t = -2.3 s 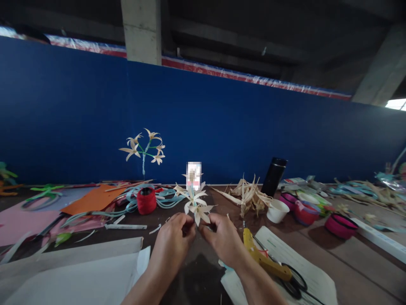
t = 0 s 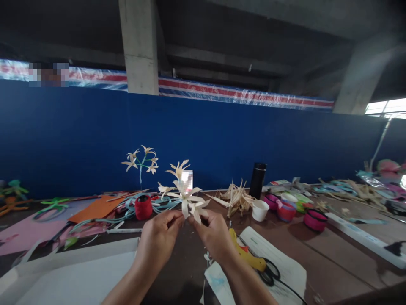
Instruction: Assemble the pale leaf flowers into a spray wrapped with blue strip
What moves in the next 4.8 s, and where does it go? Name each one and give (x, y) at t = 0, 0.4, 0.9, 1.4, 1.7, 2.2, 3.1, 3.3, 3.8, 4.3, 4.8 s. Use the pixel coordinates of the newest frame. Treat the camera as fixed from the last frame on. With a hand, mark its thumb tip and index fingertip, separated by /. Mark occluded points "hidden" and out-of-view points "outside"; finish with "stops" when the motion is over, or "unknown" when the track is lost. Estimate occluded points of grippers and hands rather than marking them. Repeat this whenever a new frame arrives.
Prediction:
pale leaf flower spray: (184, 197) (188, 205) (198, 211) (193, 194) (188, 194) (183, 197) (179, 195) (181, 196) (174, 200) (179, 206) (181, 205)
light blue strip: (218, 280) outside outside (218, 295) (223, 297) (229, 299) outside outside outside outside (217, 304)
left hand: (184, 216)/(184, 223) (190, 236)/(188, 239) (190, 253)/(184, 255) (185, 228)/(184, 222) (185, 229)/(183, 229) (187, 230)/(184, 231) (185, 226)/(183, 226) (184, 227)/(185, 226) (189, 224)/(185, 226) unknown
right hand: (192, 216)/(187, 222) (202, 242)/(202, 251) (200, 258)/(198, 266) (192, 230)/(191, 235) (192, 232)/(192, 237) (195, 235)/(195, 237) (194, 235)/(185, 229) (195, 234)/(190, 227) (196, 233)/(190, 225) (193, 235)/(190, 232) (189, 235)/(188, 236)

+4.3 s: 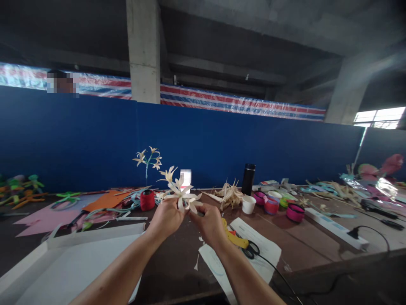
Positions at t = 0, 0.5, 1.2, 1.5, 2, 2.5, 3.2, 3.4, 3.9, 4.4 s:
pale leaf flower spray: (180, 191) (181, 191) (188, 184) (187, 183) (191, 186) (191, 186) (188, 186) (189, 186) stops
light blue strip: (213, 267) (206, 256) (203, 253) (204, 262) (213, 243) (203, 252) stops

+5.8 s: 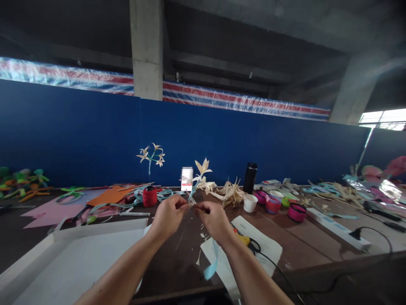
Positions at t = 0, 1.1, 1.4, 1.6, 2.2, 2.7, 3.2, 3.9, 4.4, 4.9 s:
pale leaf flower spray: (199, 183) (192, 183) (195, 182) (194, 180) (189, 186) (190, 190) (188, 192) (191, 194) (191, 193) (187, 191)
light blue strip: (214, 258) (208, 259) (206, 262) (210, 259) (211, 267) (211, 267) (210, 263) (212, 256) (209, 251) (209, 252)
left hand: (190, 203)/(187, 207) (192, 206)/(187, 210) (189, 200)/(191, 207) (192, 202)/(195, 203) (186, 206)/(189, 211) (185, 211)/(189, 213) (185, 211)/(189, 211) (187, 210)/(191, 208) (188, 209)/(190, 214) (187, 206)/(189, 207)
right hand: (195, 209)/(191, 208) (189, 213)/(189, 214) (192, 211)/(191, 212) (193, 210)/(191, 210) (193, 213)/(191, 214) (194, 215)/(191, 217) (194, 213)/(190, 211) stops

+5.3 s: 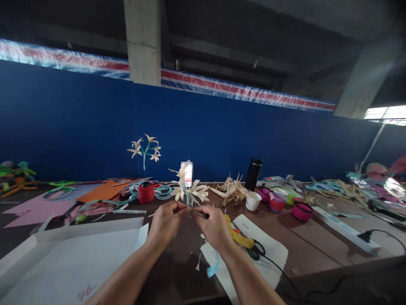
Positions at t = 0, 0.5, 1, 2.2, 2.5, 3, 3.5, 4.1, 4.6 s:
pale leaf flower spray: (188, 189) (191, 194) (191, 194) (190, 191) (190, 188) (200, 185) (193, 187) (196, 183) (190, 184)
light blue strip: (214, 266) (218, 269) (218, 268) (216, 271) (216, 269) (216, 261) (224, 261) (225, 267) (230, 272)
left hand: (187, 208)/(187, 210) (187, 212)/(188, 215) (189, 213)/(188, 216) (189, 216)/(186, 223) (190, 212)/(188, 218) (195, 208)/(199, 207) (192, 206)/(194, 208) (192, 208)/(192, 212) (193, 208)/(190, 211)
right hand: (194, 213)/(190, 210) (195, 217)/(190, 219) (198, 219)/(192, 218) (193, 222)/(192, 226) (193, 216)/(192, 223) (197, 214)/(194, 216) (200, 212)/(197, 213) (199, 213)/(197, 216) (199, 215)/(197, 217)

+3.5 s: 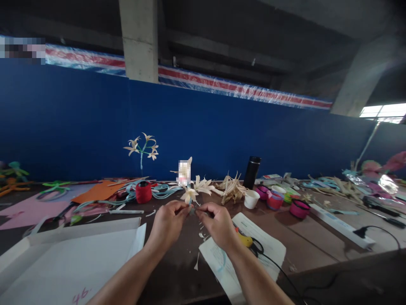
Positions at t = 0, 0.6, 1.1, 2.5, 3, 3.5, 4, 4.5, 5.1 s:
light blue strip: (223, 261) (223, 266) (228, 271) (212, 275) (215, 279) (206, 254) (208, 251) (211, 265) (219, 274)
left hand: (190, 206)/(192, 208) (190, 207)/(190, 212) (191, 207)/(188, 211) (188, 209)/(187, 211) stops
right hand: (198, 211)/(195, 212) (197, 213)/(196, 216) (197, 215)/(195, 217) (197, 218)/(189, 214) (200, 220)/(192, 217) (194, 216)/(191, 217) (193, 216)/(190, 216) (190, 216)/(188, 216) (192, 220)/(189, 222)

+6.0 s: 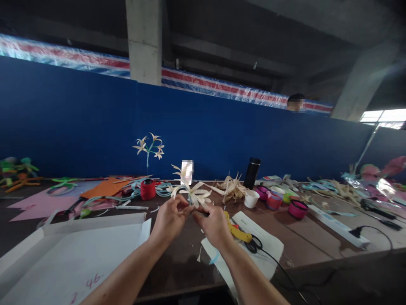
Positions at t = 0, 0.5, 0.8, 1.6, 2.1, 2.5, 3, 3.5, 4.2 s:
pale leaf flower spray: (189, 191) (188, 186) (192, 183) (188, 190) (189, 192) (187, 194) (184, 190) (197, 185) (189, 179)
light blue strip: (214, 258) (214, 259) (220, 261) (217, 265) (215, 268) (217, 270) (213, 268) (211, 263) (215, 256)
left hand: (191, 206)/(188, 209) (192, 204)/(188, 209) (194, 206)/(196, 202) (186, 210)/(187, 218) (187, 211)/(191, 214) (188, 209)/(189, 215) (189, 208)/(186, 202) (193, 207)/(192, 210) (196, 205)/(191, 212)
right hand: (194, 212)/(190, 210) (192, 211)/(191, 212) (195, 210)/(193, 211) (198, 212)/(195, 216) (197, 213)/(193, 216) (197, 213)/(193, 215) (196, 214)/(192, 212) (199, 214)/(194, 210) (196, 212)/(195, 214)

